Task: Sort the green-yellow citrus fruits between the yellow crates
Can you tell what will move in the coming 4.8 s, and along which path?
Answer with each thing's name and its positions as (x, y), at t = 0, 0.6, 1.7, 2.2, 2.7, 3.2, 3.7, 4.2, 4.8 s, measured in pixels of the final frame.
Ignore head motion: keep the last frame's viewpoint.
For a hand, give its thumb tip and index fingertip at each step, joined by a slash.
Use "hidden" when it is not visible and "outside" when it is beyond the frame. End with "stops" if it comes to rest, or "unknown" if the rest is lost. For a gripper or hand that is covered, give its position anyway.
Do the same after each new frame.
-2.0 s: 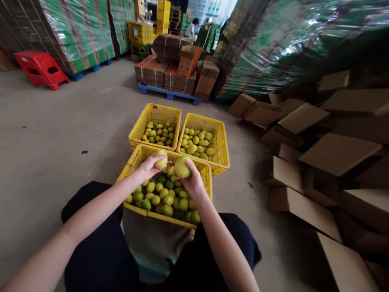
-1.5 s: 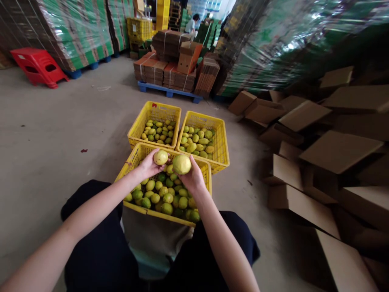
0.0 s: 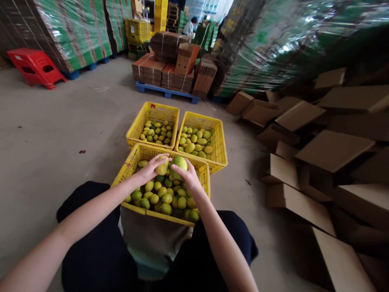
small yellow lemon: (162, 165) (160, 172) (159, 166) (159, 166) (152, 168) (153, 171) (158, 174) (159, 163) (165, 176)
round green-yellow lemon: (179, 167) (175, 171) (178, 173) (180, 168) (169, 171) (170, 172) (173, 176) (186, 171) (205, 172)
left hand: (167, 158)/(169, 156) (159, 159)/(162, 163) (161, 160)/(161, 160) (163, 174)/(159, 159) (152, 171)/(152, 160) (159, 170)/(157, 164) (161, 163)/(163, 167) (156, 149)/(163, 148) (166, 185)/(165, 170)
right hand: (171, 165)/(176, 160) (181, 156)/(177, 161) (180, 165)/(176, 168) (173, 172)/(182, 160) (165, 179)/(174, 164) (168, 174)/(170, 165) (173, 171)/(171, 171) (193, 164)/(183, 160) (211, 166)/(203, 164)

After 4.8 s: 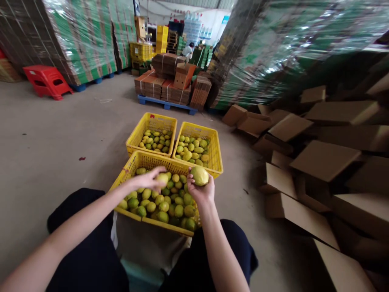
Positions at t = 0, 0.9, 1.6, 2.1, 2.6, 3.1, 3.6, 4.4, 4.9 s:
round green-yellow lemon: (199, 176) (160, 210) hidden hidden hidden hidden hidden hidden hidden
large green-yellow lemon: hidden hidden hidden (164, 213) (164, 213) (164, 213) (176, 170) (204, 175) (210, 186)
left hand: (162, 188)/(161, 174) (143, 191)/(146, 182) (147, 194)/(148, 188) unknown
right hand: (205, 171)/(198, 169) (151, 203)/(151, 206) (155, 211)/(155, 202) (182, 190)/(175, 191) (206, 178)/(212, 184) (210, 174)/(216, 182) (195, 161)/(186, 161) (209, 166)/(202, 165) (213, 169)/(208, 171)

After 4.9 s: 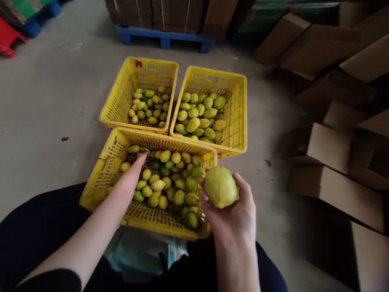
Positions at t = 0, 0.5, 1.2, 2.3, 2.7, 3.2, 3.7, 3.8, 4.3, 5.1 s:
large green-yellow lemon: (221, 187) (206, 179) (184, 179) (176, 176) (174, 177) (145, 178) (150, 182) (150, 181) (139, 176) (142, 190)
oval green-yellow lemon: (145, 151) (144, 154) (150, 154) (153, 159) (157, 166) hidden hidden hidden (187, 170) (171, 182)
right hand: (232, 171)/(220, 170) (217, 166)/(209, 165) (172, 202)/(196, 166) (166, 191)/(179, 169) (174, 168)/(171, 169) (131, 197)/(140, 174) (154, 169)/(154, 172) (152, 171)/(152, 174) (194, 171)/(181, 167) (178, 188)/(166, 186)

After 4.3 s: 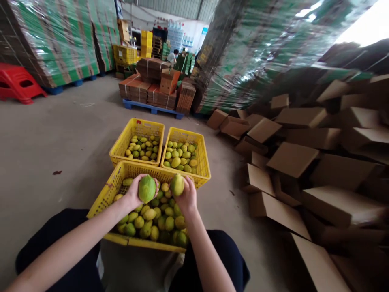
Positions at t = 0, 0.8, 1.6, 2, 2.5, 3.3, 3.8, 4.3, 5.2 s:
large green-yellow lemon: (146, 189) (155, 191) (156, 192) (149, 177) (144, 178) (161, 188) (161, 193) (177, 185) (172, 183)
oval green-yellow lemon: (177, 185) (168, 194) (171, 200) (163, 193) (171, 192) (159, 185) (153, 181) (154, 175) (155, 178)
left hand: (149, 177)/(156, 180) (156, 177)/(163, 185) (162, 179)/(165, 186) (146, 165)/(157, 162) (139, 168)/(149, 168) (158, 176)/(163, 172) (148, 171)/(159, 171) (150, 167)/(162, 171) (158, 190)/(157, 170)
right hand: (183, 177)/(175, 178) (176, 185)/(169, 186) (176, 186)/(169, 187) (161, 183)/(161, 183) (172, 181)/(169, 185) (152, 191)/(162, 178) (150, 199)/(163, 181) (185, 181)/(178, 178) (166, 190)/(175, 179)

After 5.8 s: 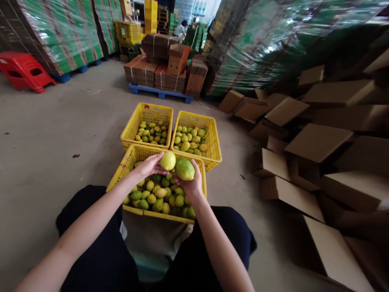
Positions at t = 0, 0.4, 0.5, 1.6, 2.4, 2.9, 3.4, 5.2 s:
large green-yellow lemon: (185, 169) (183, 163) (184, 163) (187, 169) (184, 168) (188, 166) (186, 163) (207, 169)
oval green-yellow lemon: (168, 161) (169, 158) (170, 159) (159, 163) (163, 163) (166, 162) (165, 160) (150, 260)
left hand: (166, 153)/(172, 157) (166, 157)/(167, 152) (165, 157)/(168, 152) (160, 151)/(167, 155) (161, 150)/(172, 151) (163, 154)/(171, 149) (160, 152)/(169, 148) (176, 271)/(162, 269)
right hand: (192, 157)/(180, 166) (189, 158)/(187, 158) (187, 159)/(188, 157) (201, 154)/(185, 156) (194, 158)/(185, 156) (196, 161)/(191, 154) (194, 157)/(190, 155) (211, 159)/(207, 156)

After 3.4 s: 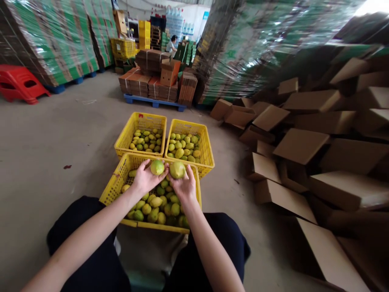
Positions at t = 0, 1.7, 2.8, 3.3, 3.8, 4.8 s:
large green-yellow lemon: (177, 170) (198, 175) (155, 233) hidden hidden hidden
oval green-yellow lemon: (157, 167) (143, 276) hidden hidden hidden hidden
long yellow lemon: (156, 202) (156, 202) (156, 202) (156, 202) (156, 202) (193, 181)
left hand: (152, 160)/(161, 156) (170, 285)/(155, 285) (135, 200)/(134, 195) (128, 202)/(129, 195) (139, 212)/(137, 207) (185, 164)/(184, 161)
right hand: (186, 163)/(182, 161) (202, 165)/(197, 162) (147, 236)/(143, 223) (187, 166)/(189, 168) (169, 204)/(168, 194) (198, 170)/(195, 169)

